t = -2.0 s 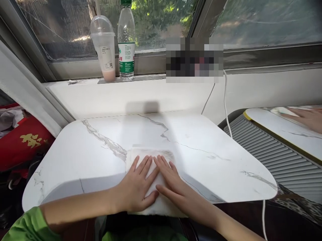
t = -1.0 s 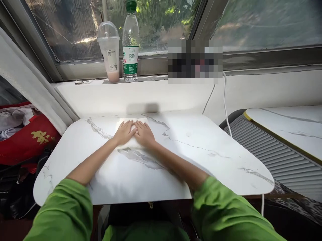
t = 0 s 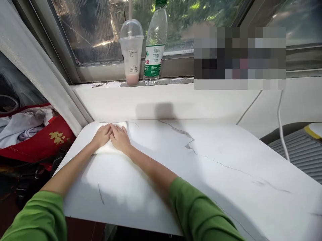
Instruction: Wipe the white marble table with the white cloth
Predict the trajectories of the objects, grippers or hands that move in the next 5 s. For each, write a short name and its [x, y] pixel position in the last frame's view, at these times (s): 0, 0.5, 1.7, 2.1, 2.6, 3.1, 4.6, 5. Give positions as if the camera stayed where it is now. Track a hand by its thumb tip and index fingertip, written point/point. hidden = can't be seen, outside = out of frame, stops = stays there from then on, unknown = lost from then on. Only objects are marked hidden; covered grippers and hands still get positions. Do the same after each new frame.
white folded cloth: [111, 138] [110, 140] [111, 132] [121, 158] [143, 161] [153, 133] [183, 147] [266, 212]
left hand: [112, 129]/[115, 126] [110, 133]/[113, 129] [110, 125]/[111, 121] [123, 153]/[124, 140] [147, 160]/[149, 143] [155, 131]/[153, 121] [185, 139]/[181, 128] [287, 211]/[266, 177]
right hand: [112, 133]/[110, 125] [112, 138]/[108, 132] [105, 128]/[107, 123] [116, 158]/[120, 145] [142, 155]/[143, 144] [153, 129]/[150, 123] [182, 138]/[178, 130] [269, 204]/[253, 177]

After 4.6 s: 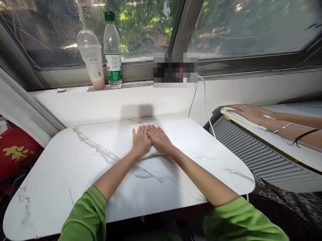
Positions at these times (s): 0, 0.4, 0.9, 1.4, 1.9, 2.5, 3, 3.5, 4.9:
white folded cloth: [149, 141] [201, 178] [180, 135] [151, 134] [126, 182] [99, 136] [103, 147] [122, 151] [202, 147]
left hand: [149, 135]/[147, 126] [208, 173]/[199, 153] [183, 129]/[181, 121] [152, 129]/[152, 122] [125, 175]/[129, 155] [100, 134]/[100, 125] [104, 145]/[103, 134] [126, 142]/[126, 132] [214, 143]/[204, 131]
right hand: [148, 134]/[146, 128] [203, 172]/[195, 155] [181, 127]/[176, 123] [150, 127]/[150, 122] [122, 173]/[121, 157] [96, 130]/[95, 129] [103, 141]/[103, 131] [123, 138]/[118, 131] [206, 133]/[196, 131]

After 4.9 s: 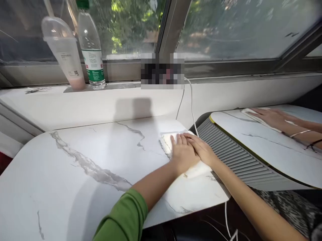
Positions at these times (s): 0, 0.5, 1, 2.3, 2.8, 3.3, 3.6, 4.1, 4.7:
white folded cloth: [186, 154] [169, 133] [174, 152] [117, 142] [114, 141] [90, 226] [82, 224] [85, 149] [76, 161]
left hand: [197, 151]/[188, 138] [175, 129]/[171, 121] [179, 150]/[177, 139] [119, 139]/[123, 131] [115, 137]/[117, 129] [100, 212]/[105, 185] [86, 208]/[98, 186] [86, 140]/[95, 135] [73, 154]/[79, 146]
right hand: [190, 141]/[181, 138] [172, 122]/[167, 121] [178, 142]/[171, 137] [120, 135]/[118, 130] [116, 134]/[115, 130] [96, 207]/[95, 181] [88, 214]/[85, 184] [90, 143]/[90, 132] [77, 157]/[76, 144]

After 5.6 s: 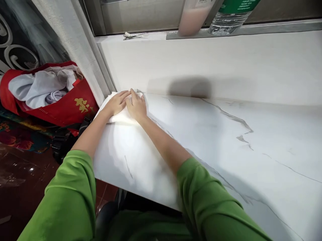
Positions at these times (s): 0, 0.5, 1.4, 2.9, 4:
white folded cloth: [123, 108] [128, 110] [145, 128] [198, 153] [222, 119]
left hand: [127, 101]/[132, 94] [128, 103]/[133, 99] [148, 120]/[152, 111] [214, 147]/[209, 128] [232, 113]/[234, 102]
right hand: [128, 100]/[130, 91] [127, 102]/[131, 97] [147, 120]/[150, 110] [213, 139]/[203, 128] [235, 106]/[218, 104]

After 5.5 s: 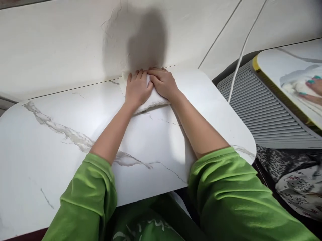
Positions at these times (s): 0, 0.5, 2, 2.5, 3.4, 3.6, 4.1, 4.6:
white folded cloth: [146, 91] [204, 142] [205, 121] [201, 146] [151, 92] [156, 107] [152, 165] [129, 140]
left hand: [150, 81]/[150, 71] [215, 136]/[209, 117] [217, 113]/[208, 97] [212, 144]/[208, 125] [154, 84]/[154, 74] [159, 101]/[157, 89] [158, 163]/[156, 142] [131, 133]/[132, 118]
right hand: [151, 73]/[142, 74] [212, 128]/[197, 114] [218, 109]/[206, 97] [214, 135]/[202, 119] [157, 78]/[149, 74] [162, 96]/[154, 87] [160, 157]/[152, 138] [135, 128]/[129, 117]

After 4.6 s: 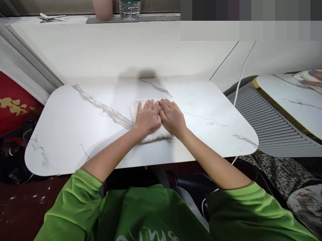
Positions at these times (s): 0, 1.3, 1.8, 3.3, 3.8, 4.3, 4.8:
white folded cloth: [152, 120] [140, 137] [129, 138] [87, 145] [63, 129] [76, 97] [73, 105]
left hand: [157, 112]/[158, 103] [143, 130]/[145, 117] [128, 129]/[132, 119] [80, 137]/[87, 125] [57, 121]/[65, 112] [70, 88]/[76, 85] [70, 96]/[74, 91]
right hand: [161, 109]/[155, 102] [146, 126]/[145, 115] [130, 129]/[129, 117] [82, 143]/[85, 126] [58, 128]/[59, 115] [70, 94]/[72, 85] [70, 104]/[71, 93]

